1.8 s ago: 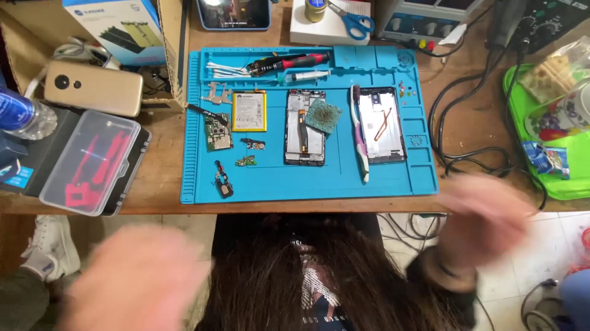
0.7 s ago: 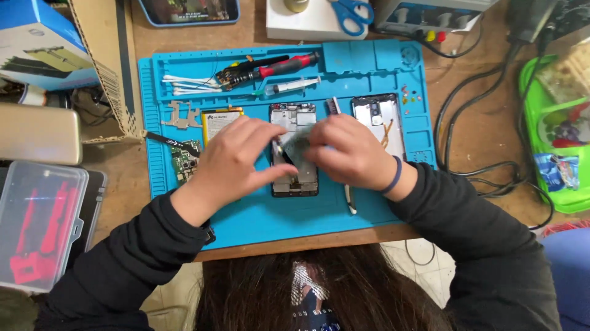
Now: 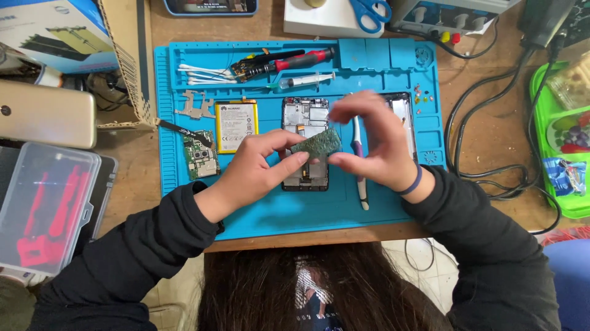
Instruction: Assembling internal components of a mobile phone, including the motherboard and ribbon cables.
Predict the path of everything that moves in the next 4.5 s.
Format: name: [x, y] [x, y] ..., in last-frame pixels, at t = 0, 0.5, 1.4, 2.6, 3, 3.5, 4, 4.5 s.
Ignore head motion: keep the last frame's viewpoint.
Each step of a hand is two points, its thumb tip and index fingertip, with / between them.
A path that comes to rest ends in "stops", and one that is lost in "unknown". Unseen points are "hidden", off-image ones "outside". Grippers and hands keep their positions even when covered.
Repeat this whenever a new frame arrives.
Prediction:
green sponge: [317, 145] [353, 106] [302, 146] [305, 179] [312, 103] [273, 100] [255, 55] [258, 53]
phone frame with black ribbon cable: [305, 143] [304, 145] [306, 144] [306, 150] [307, 156] stops
left hand: [304, 156]/[313, 147] [307, 162]/[298, 128] [310, 211]/[322, 209] [321, 227]/[339, 221] [328, 218]/[337, 187] [285, 121]/[273, 89] [230, 66]/[229, 24] [200, 66]/[204, 57]
right hand: [327, 158]/[331, 118] [347, 112]/[351, 102] [315, 148]/[312, 150] [315, 173]/[308, 170] [323, 120]/[324, 108] [316, 152]/[289, 121] [315, 145]/[294, 115] [315, 145]/[301, 125]

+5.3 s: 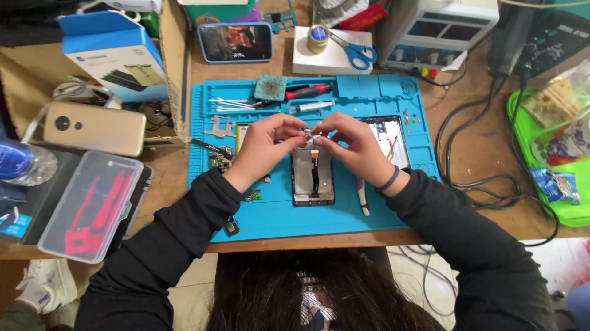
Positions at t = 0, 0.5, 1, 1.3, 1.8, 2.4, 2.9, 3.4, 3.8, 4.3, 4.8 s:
white cotton swab: [309, 135] [333, 126] [333, 141] [330, 142] [330, 141] [321, 134] [317, 131] [320, 132] [326, 129] [328, 133] [324, 136]
left hand: [304, 140]/[305, 123] [294, 151]/[297, 120] [293, 164]/[296, 125] [294, 164]/[296, 127] [294, 164]/[297, 128] [293, 163]/[298, 132] stops
right hand: [316, 139]/[312, 130] [341, 127]/[339, 126] [336, 141]/[336, 141] [335, 145]/[335, 144] [334, 144]/[334, 146] [334, 135]/[329, 141] [333, 133]/[324, 138] [332, 135]/[328, 139] [333, 132]/[331, 135] [333, 142]/[331, 142] [330, 144]/[329, 143]

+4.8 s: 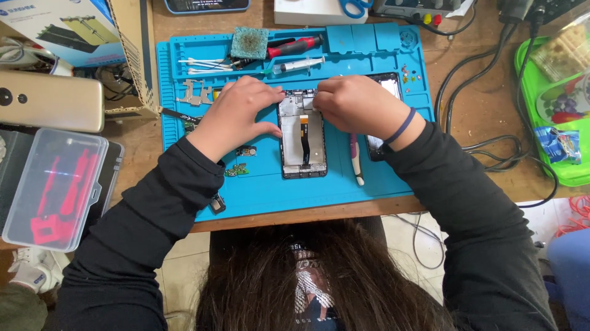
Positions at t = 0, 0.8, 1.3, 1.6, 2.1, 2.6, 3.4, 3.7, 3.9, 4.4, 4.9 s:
right hand: [321, 108]/[319, 107] [322, 108]/[321, 106] [313, 108]/[316, 109] [312, 108]/[314, 110] [313, 108]/[314, 111] [315, 104]/[315, 109] [327, 108]/[320, 116] [330, 108]/[324, 117] [315, 107]/[313, 114] [322, 105]/[320, 112] [319, 96]/[316, 100]

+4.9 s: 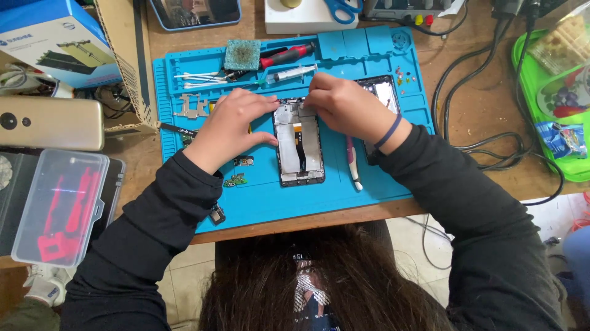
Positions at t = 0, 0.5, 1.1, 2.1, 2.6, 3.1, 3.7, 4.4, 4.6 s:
white cotton swab: [304, 104] [304, 108] [301, 107] [312, 107] [316, 106] [307, 107] [303, 104] [309, 102] [308, 107]
right hand: [312, 103]/[310, 108] [314, 109]/[309, 116] [311, 107]/[306, 111] [322, 105]/[313, 111] [325, 106]/[315, 112] [318, 107]/[309, 112] [313, 107]/[306, 113] [317, 102]/[312, 110] [316, 108]/[312, 116]

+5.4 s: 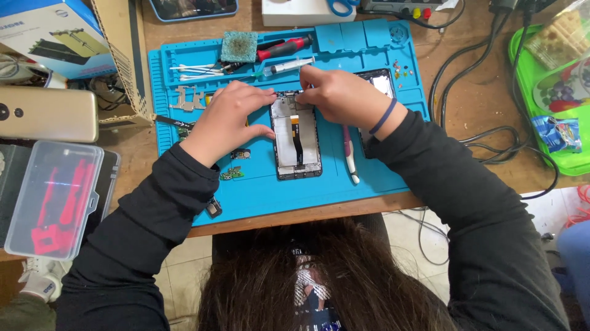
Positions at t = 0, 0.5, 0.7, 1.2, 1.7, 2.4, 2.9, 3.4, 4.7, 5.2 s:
white cotton swab: [300, 96] [302, 103] [305, 96] [311, 92] [322, 89] [311, 104] [314, 104] [312, 105] [280, 106] [275, 94]
left hand: [274, 134]/[275, 100] [274, 134]/[275, 100] [274, 133]/[276, 100] [274, 133]/[276, 99] [297, 183]/[297, 154] [293, 191]/[307, 178] stops
right hand: [310, 99]/[304, 106] [311, 102]/[306, 110] [316, 100]/[310, 105] [325, 95]/[319, 102] [331, 85]/[324, 82] [321, 98]/[314, 110] [326, 99]/[320, 110] [323, 100]/[316, 112] [287, 104]/[283, 110] [283, 96]/[279, 101]

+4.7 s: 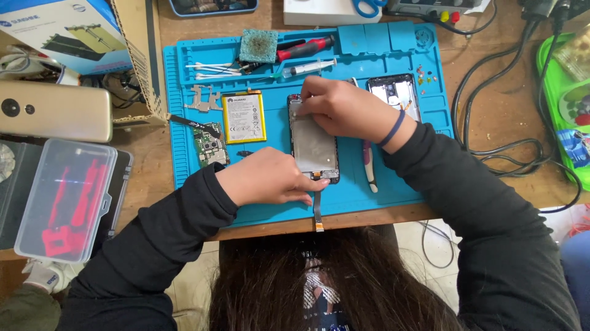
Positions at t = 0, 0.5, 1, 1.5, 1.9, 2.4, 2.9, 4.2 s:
white cotton swab: [301, 109] [296, 97] [297, 109] [305, 100] [299, 97] [302, 114] [300, 116] [316, 116]
right hand: [309, 108]/[304, 114] [304, 99]/[300, 104] [307, 109]/[300, 114] [311, 102]/[313, 108] [306, 98]/[305, 104] [309, 108]/[307, 118] [307, 111]/[303, 121] [327, 108]/[319, 120]

